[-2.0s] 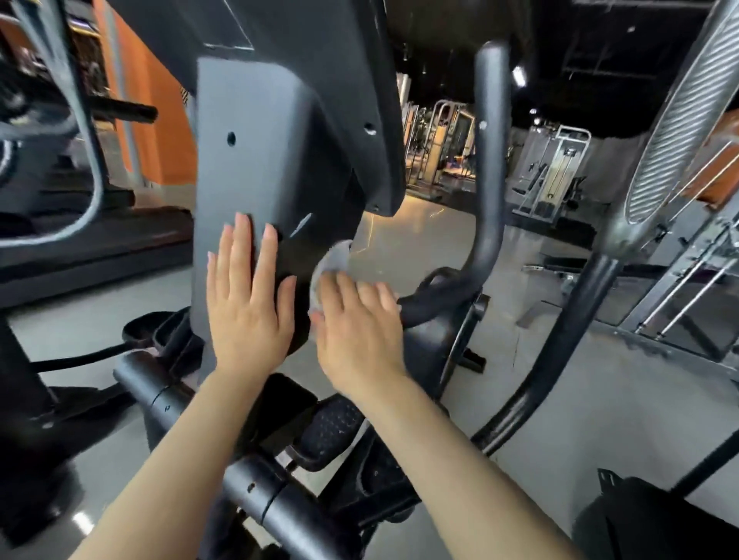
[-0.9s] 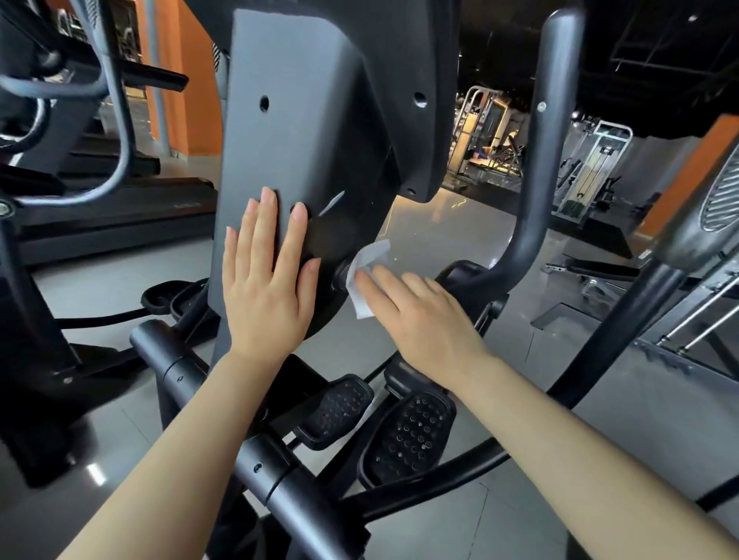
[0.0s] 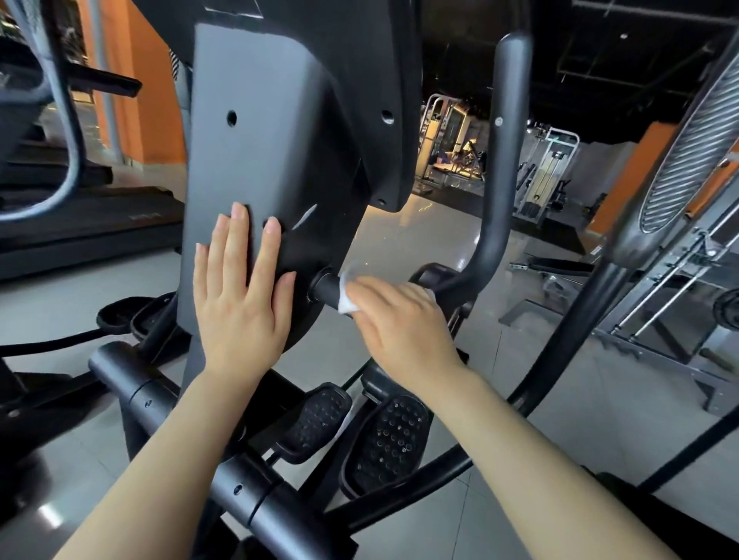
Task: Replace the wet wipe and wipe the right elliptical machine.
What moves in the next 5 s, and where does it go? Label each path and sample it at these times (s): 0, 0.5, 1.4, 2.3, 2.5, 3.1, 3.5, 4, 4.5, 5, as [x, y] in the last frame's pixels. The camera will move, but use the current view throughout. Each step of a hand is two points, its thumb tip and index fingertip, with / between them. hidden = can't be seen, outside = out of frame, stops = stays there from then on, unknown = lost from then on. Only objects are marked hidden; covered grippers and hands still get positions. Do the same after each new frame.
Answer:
white wet wipe: [350, 294] [461, 277] [465, 254] [496, 267] [582, 153] [489, 125] [488, 244] [538, 31] [495, 62] [489, 161]
left hand: [279, 264]/[263, 219] [322, 275]/[319, 226] [390, 279]/[398, 238] [421, 274]/[419, 236] [454, 198]/[467, 147] [431, 195]/[441, 141] [434, 196]/[444, 143] [438, 220]/[434, 171] [436, 221]/[433, 174] [439, 222]/[432, 179]
right hand: [365, 307]/[357, 298] [506, 316]/[475, 299] [489, 228]/[479, 221] [536, 238]/[509, 245] [650, 121]/[617, 114] [471, 168]/[485, 175] [474, 262]/[470, 276] [474, 105]/[476, 136] [496, 127]/[507, 39] [505, 232]/[501, 162]

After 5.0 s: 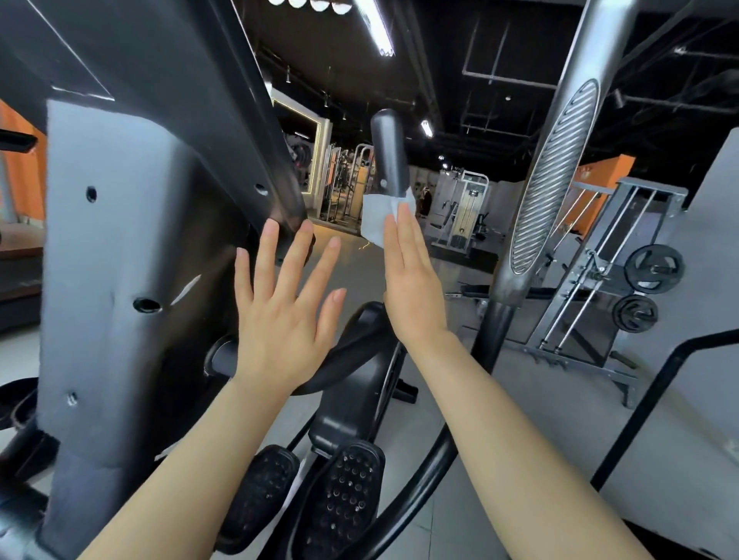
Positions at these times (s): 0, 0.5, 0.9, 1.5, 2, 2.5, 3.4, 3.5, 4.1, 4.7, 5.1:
white wet wipe: [383, 216] [394, 324] [375, 383] [359, 347] [317, 387] [532, 322] [590, 70] [547, 128] [542, 151] [579, 102] [605, 106]
left hand: [334, 280]/[325, 238] [321, 305]/[315, 262] [285, 384]/[286, 338] [213, 443]/[221, 378] [306, 401]/[303, 338] [547, 257]/[527, 295] [549, 76]/[540, 52] [499, 120]/[486, 74] [389, 154]/[416, 87] [593, 157]/[607, 92] [596, 95]/[613, 20]
right hand: [408, 279]/[393, 217] [388, 372]/[401, 315] [405, 389]/[405, 327] [338, 386]/[309, 348] [367, 377]/[327, 335] [551, 321]/[552, 303] [627, 40]/[609, 28] [548, 111]/[539, 102] [562, 86]/[552, 75] [667, 36]/[632, 18] outside

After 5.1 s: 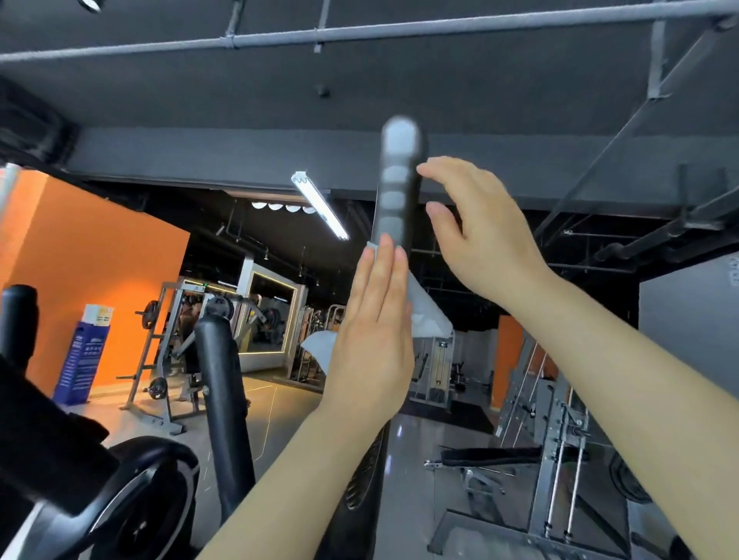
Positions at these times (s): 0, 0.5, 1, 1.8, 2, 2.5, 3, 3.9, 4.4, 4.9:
white wet wipe: [406, 309] [386, 255] [376, 169] [411, 178] [412, 196] [449, 199] [399, 152] [418, 183] [425, 220] [368, 355]
left hand: [398, 300]/[388, 245] [407, 329]/[370, 254] [410, 278]/[374, 213] [414, 216]/[389, 174] [397, 207]/[392, 200] [377, 154]/[388, 150] [383, 288]/[344, 241] [355, 310]/[329, 274] [370, 351]/[346, 304] [331, 438]/[321, 381]
right hand: [437, 201]/[421, 173] [405, 232]/[415, 243] [369, 179]/[371, 142] [441, 191]/[409, 144] [427, 202]/[418, 196] [461, 168]/[485, 156] [399, 196]/[369, 195] [417, 217]/[399, 192] [437, 213]/[426, 181] [361, 403]/[355, 407]

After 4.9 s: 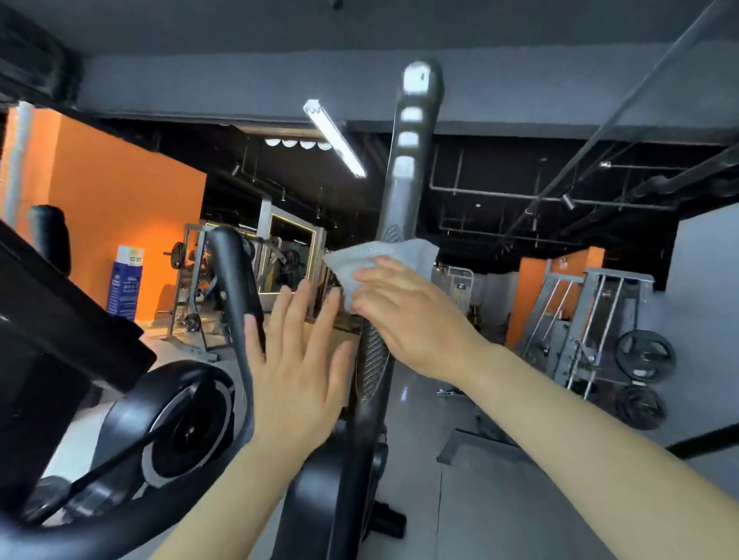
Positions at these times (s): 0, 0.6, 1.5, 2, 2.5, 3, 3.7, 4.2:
white wet wipe: [375, 266] [358, 397] outside [347, 514] [351, 497] [355, 483] [364, 396] [427, 81]
left hand: [340, 337]/[329, 287] [278, 445]/[283, 386] outside/[294, 526] [348, 512]/[339, 458] unknown
right hand: [367, 308]/[363, 314] [362, 446]/[349, 452] outside outside/[330, 549] unknown

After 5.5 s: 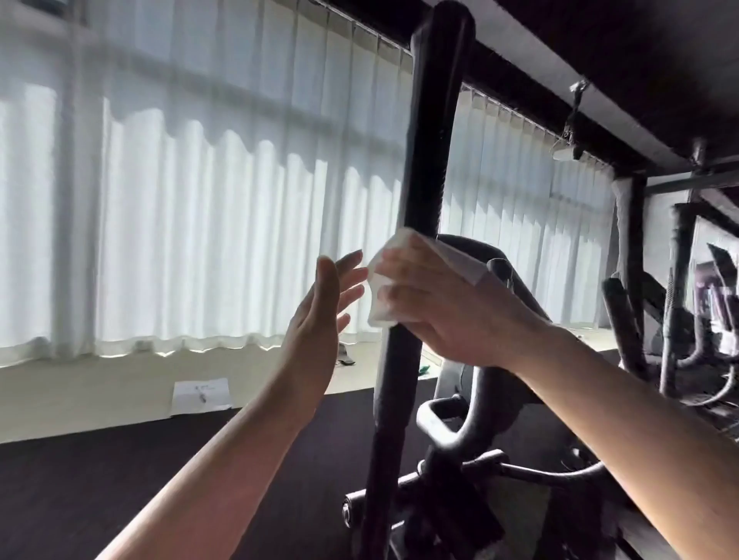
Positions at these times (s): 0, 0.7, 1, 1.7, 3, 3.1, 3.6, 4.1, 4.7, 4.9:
white wet wipe: [406, 263] [380, 530] [384, 455] [398, 536] outside outside outside [362, 552] outside outside
left hand: [321, 264]/[369, 250] [323, 383]/[367, 380] [322, 411]/[363, 411] [330, 492]/[340, 456] [381, 556]/[361, 525] outside/[373, 531] outside/[383, 536] outside/[387, 532] outside/[379, 545] outside/[348, 525]
right hand: [390, 301]/[386, 301] [372, 557]/[364, 555] [376, 475]/[367, 446] [410, 549]/[401, 500] outside outside/[375, 556] outside outside outside outside/[365, 556]

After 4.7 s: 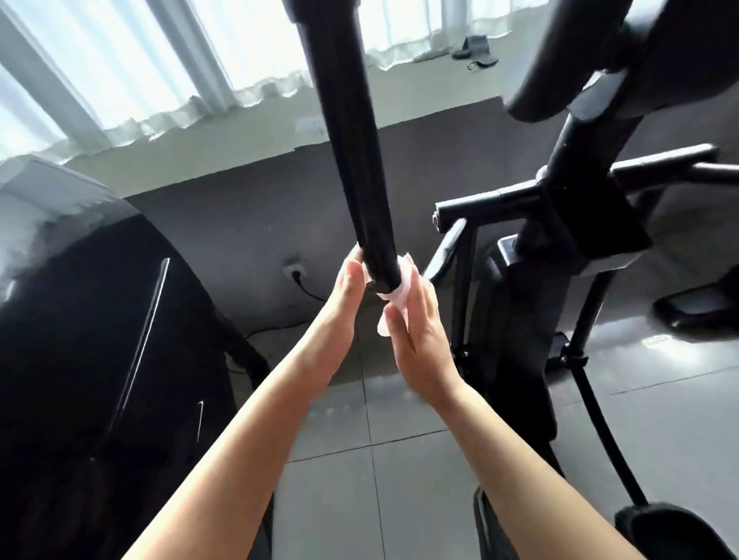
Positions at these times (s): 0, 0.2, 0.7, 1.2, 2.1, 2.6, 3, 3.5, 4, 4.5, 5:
white wet wipe: [391, 291] [384, 287] [356, 199] [336, 109] hidden hidden hidden hidden outside outside outside
left hand: [360, 254]/[390, 232] [311, 251]/[349, 211] [219, 213]/[301, 167] [164, 112]/[255, 39] unknown
right hand: [393, 298]/[405, 254] [381, 285]/[394, 245] [337, 206]/[397, 149] [345, 143]/[357, 41] unknown

